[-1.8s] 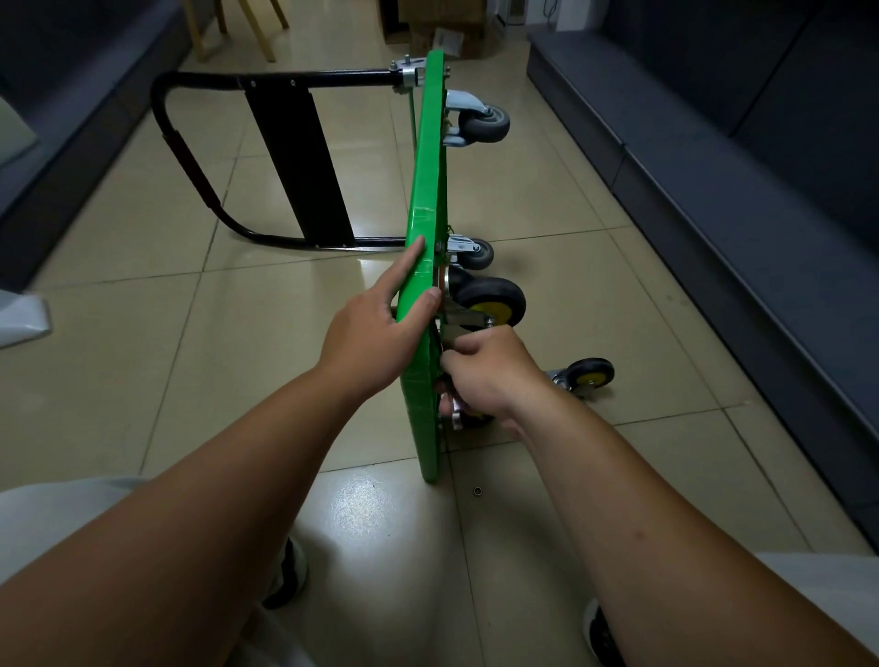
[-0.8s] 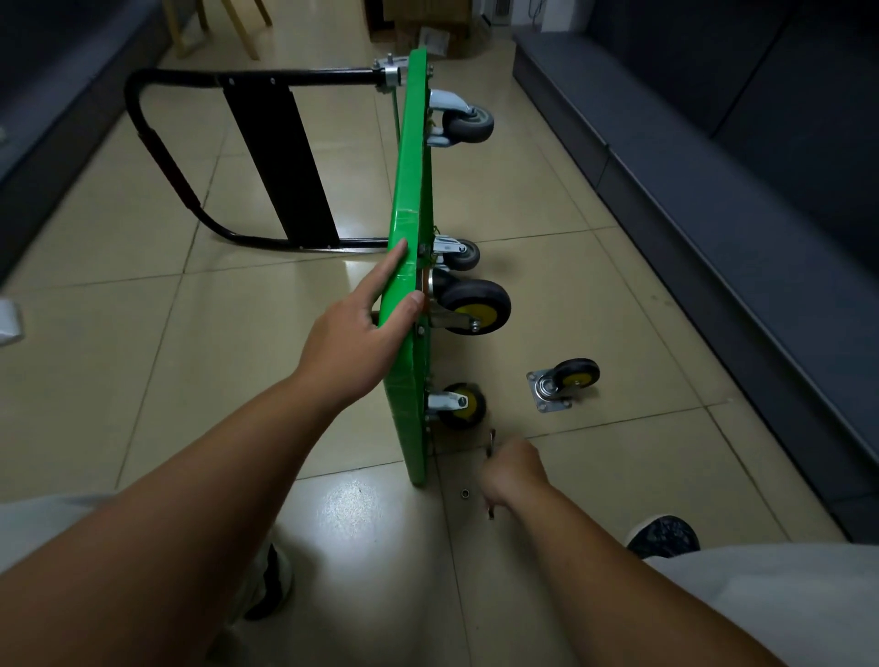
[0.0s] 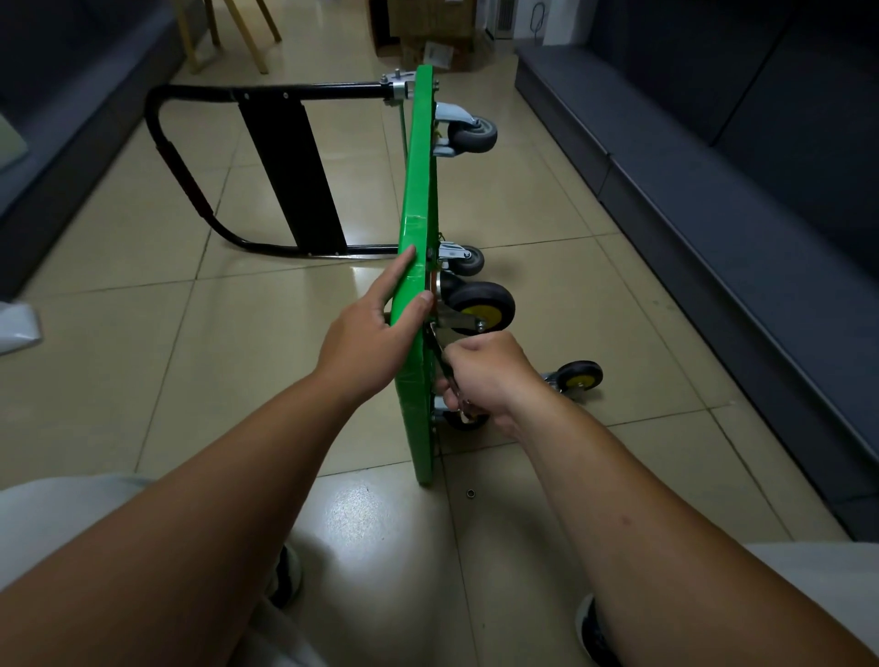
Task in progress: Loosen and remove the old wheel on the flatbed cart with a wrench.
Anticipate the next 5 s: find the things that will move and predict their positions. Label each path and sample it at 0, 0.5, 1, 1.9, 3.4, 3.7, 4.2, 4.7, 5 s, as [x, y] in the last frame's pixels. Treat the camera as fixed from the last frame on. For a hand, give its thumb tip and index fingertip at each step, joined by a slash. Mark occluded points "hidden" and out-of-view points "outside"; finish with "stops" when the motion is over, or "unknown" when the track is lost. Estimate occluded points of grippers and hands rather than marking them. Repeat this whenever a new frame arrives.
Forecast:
silver open-ended wrench: [448, 371] [435, 375] [448, 376] [458, 360] [475, 409] [514, 460] [455, 358] [447, 376] [434, 370]
right hand: [452, 358]/[436, 371] [432, 381]/[423, 358] [449, 404]/[442, 374] [451, 350]/[437, 363] [470, 439]/[458, 430] [494, 441]/[492, 458] [452, 352]/[438, 368] [439, 377]/[427, 354] [434, 388]/[428, 355]

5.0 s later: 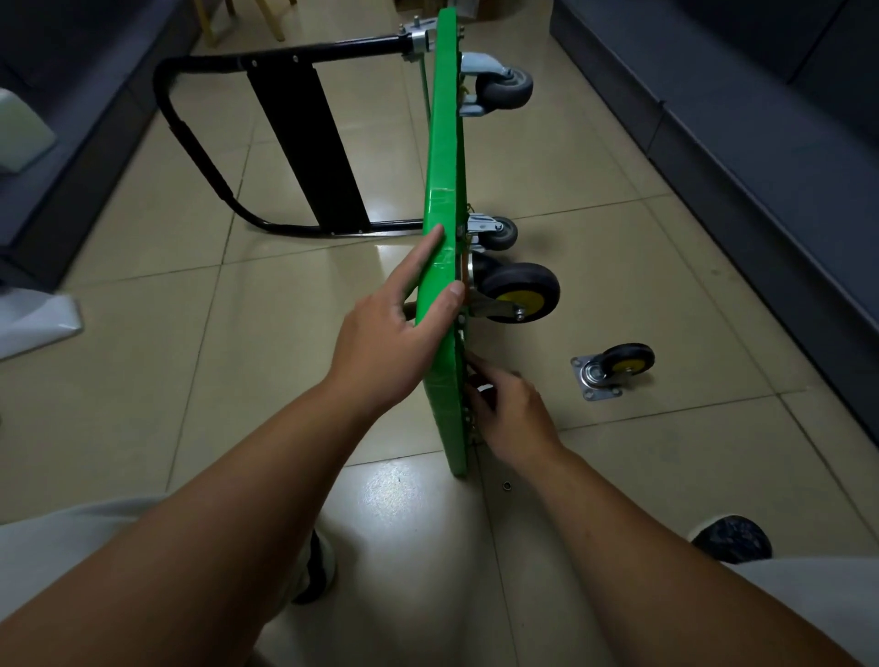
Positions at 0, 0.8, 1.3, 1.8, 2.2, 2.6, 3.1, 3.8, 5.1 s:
green flatbed cart with black handle: [445, 241] [450, 252] [449, 250] [447, 241] [459, 235] [464, 247] [464, 246] [448, 214] [440, 231]
silver open-ended wrench: [468, 385] [542, 450] [491, 423] [474, 385] [565, 438] [543, 463] [547, 467] [554, 444] hidden
left hand: [457, 286]/[440, 220] [462, 286]/[442, 219] [459, 284]/[438, 219] [458, 288]/[438, 223] [483, 314]/[445, 219] [466, 319]/[438, 236] [465, 320]/[437, 238] [462, 339]/[444, 213] [446, 340]/[436, 217]
right hand: [468, 384]/[460, 347] [514, 395]/[510, 405] [469, 359]/[454, 361] [466, 381]/[461, 333] [564, 466]/[557, 453] [534, 484]/[550, 481] [548, 487]/[552, 488] [496, 356]/[491, 373] [453, 321]/[456, 323]

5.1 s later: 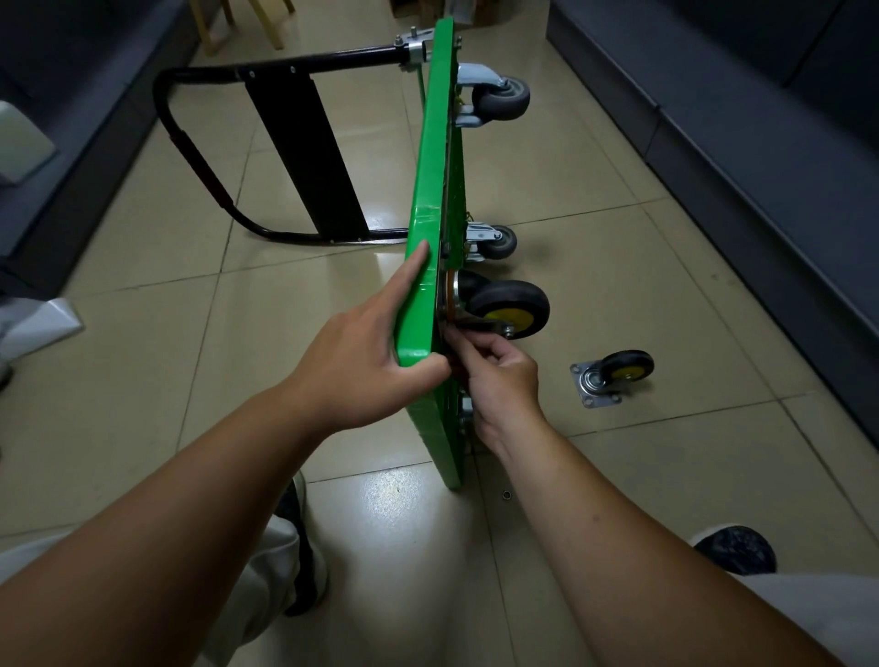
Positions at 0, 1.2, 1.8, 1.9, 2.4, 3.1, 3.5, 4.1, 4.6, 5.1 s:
small metal nut: hidden hidden hidden hidden hidden hidden hidden [451, 334] [452, 335] [462, 354]

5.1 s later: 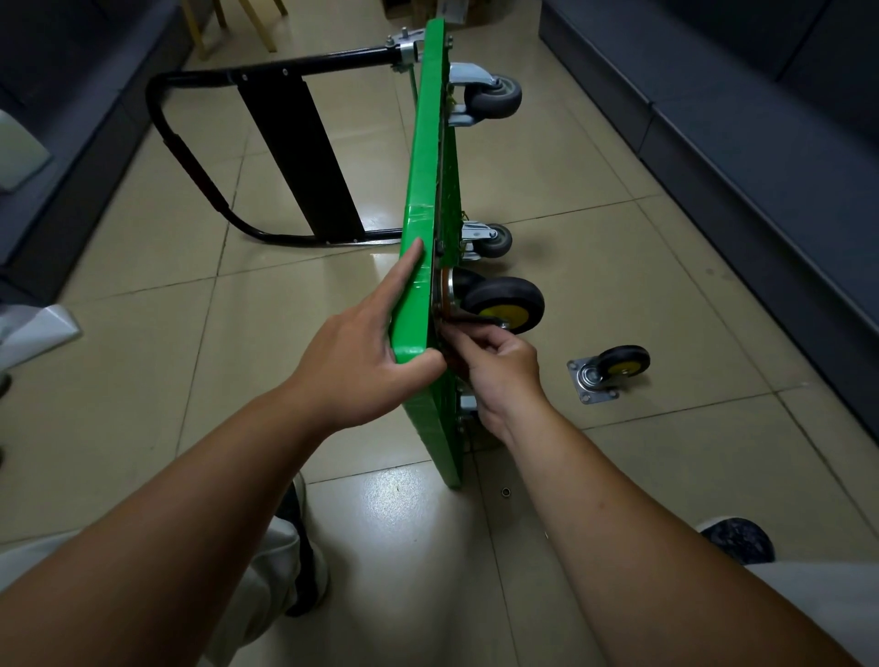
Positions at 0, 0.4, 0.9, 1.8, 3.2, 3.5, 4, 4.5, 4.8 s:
green flatbed cart with black handle: [429, 248] [431, 247] [421, 245] [419, 266] [389, 227] [408, 238] [435, 251] [453, 262] [441, 248]
small metal nut: [456, 351] [464, 364] [472, 378] [514, 476] stops
left hand: [440, 353]/[422, 232] [440, 352]/[422, 232] [417, 356]/[406, 236] [395, 329]/[367, 255] [340, 355]/[357, 240] [281, 349]/[322, 246] [252, 320]/[294, 248] [291, 288]/[290, 220] [285, 257]/[281, 211]
right hand: [445, 329]/[448, 328] [449, 339]/[446, 344] [471, 396]/[477, 382] [511, 488]/[521, 483] [383, 220]/[379, 185] [375, 213]/[387, 184] [399, 246]/[417, 189] [393, 250]/[428, 199] [411, 208]/[454, 182]

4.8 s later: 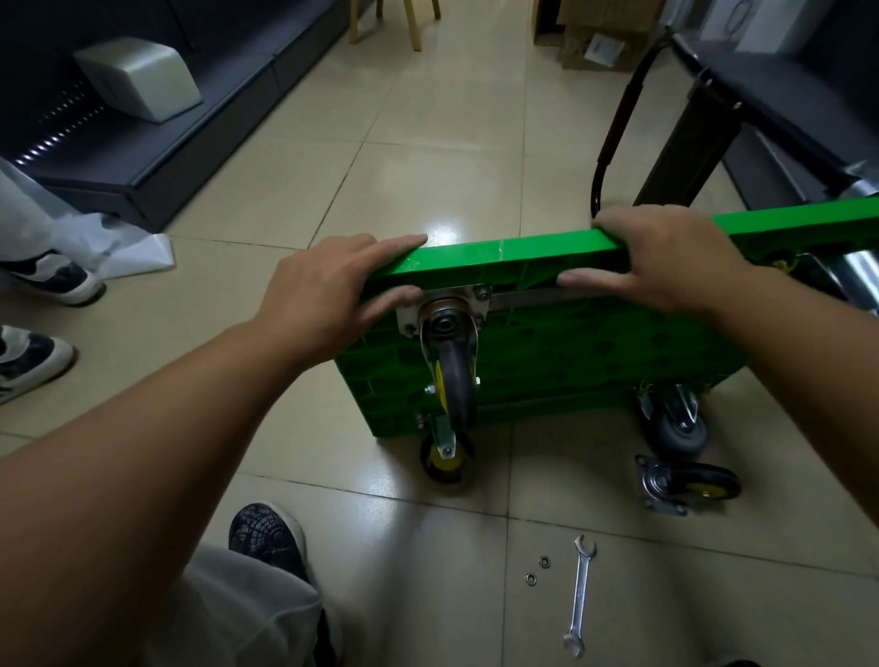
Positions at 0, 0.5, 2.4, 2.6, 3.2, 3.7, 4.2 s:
green flatbed cart with black handle: [577, 323] [573, 325] [556, 331] [561, 331] [578, 339] [568, 359] [554, 343]
silver open-ended wrench: [580, 595] [580, 595] [575, 580] [576, 584] [587, 465] [527, 346] [484, 254]
left hand: [411, 285]/[419, 233] [391, 272]/[408, 233] [382, 286]/[392, 224] [383, 286]/[393, 224] [432, 286]/[430, 228] [420, 289]/[430, 224] [401, 276]/[420, 225]
right hand: [558, 270]/[608, 252] [547, 268]/[602, 249] [559, 610]/[574, 616] [563, 612]/[574, 619] [589, 496]/[584, 487] [553, 345]/[560, 340] [516, 261]/[540, 254]

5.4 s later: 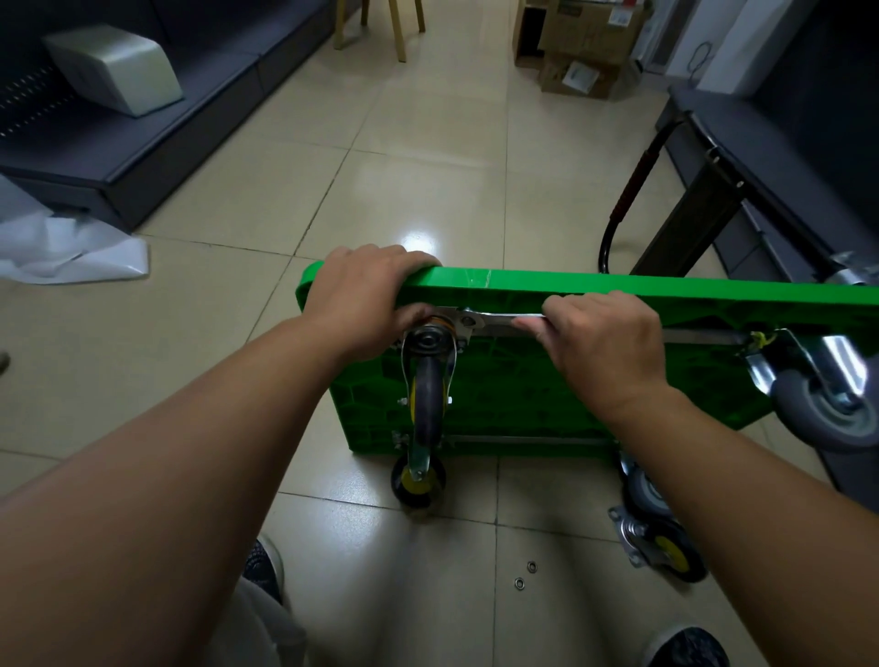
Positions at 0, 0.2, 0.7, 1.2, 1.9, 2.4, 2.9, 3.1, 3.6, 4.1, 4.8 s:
green flatbed cart with black handle: [563, 369] [559, 368] [554, 366] [560, 360] [560, 359] [551, 356] [553, 363] [557, 360] [569, 358] [563, 360] [534, 350]
silver open-ended wrench: [533, 323] [531, 324] [528, 320] [536, 312] [531, 314] [526, 314] [527, 301] [509, 288] [535, 272] [536, 270] [513, 277]
left hand: [435, 296]/[437, 253] [435, 294]/[437, 251] [440, 296]/[439, 250] [471, 297]/[437, 264] [468, 300]/[429, 270] [469, 299]/[430, 270] [467, 304]/[433, 271] [468, 303]/[436, 268] [476, 305]/[432, 272] [472, 302]/[436, 267] [422, 295]/[410, 270]
right hand: [523, 311]/[568, 336] [526, 309]/[565, 336] [524, 313]/[564, 335] [522, 305]/[591, 305] [555, 249]/[581, 291] [531, 309]/[596, 317] [535, 304]/[588, 277] [533, 289]/[586, 249] [551, 221]/[572, 248] [625, 182]/[571, 204] [580, 207]/[578, 229]

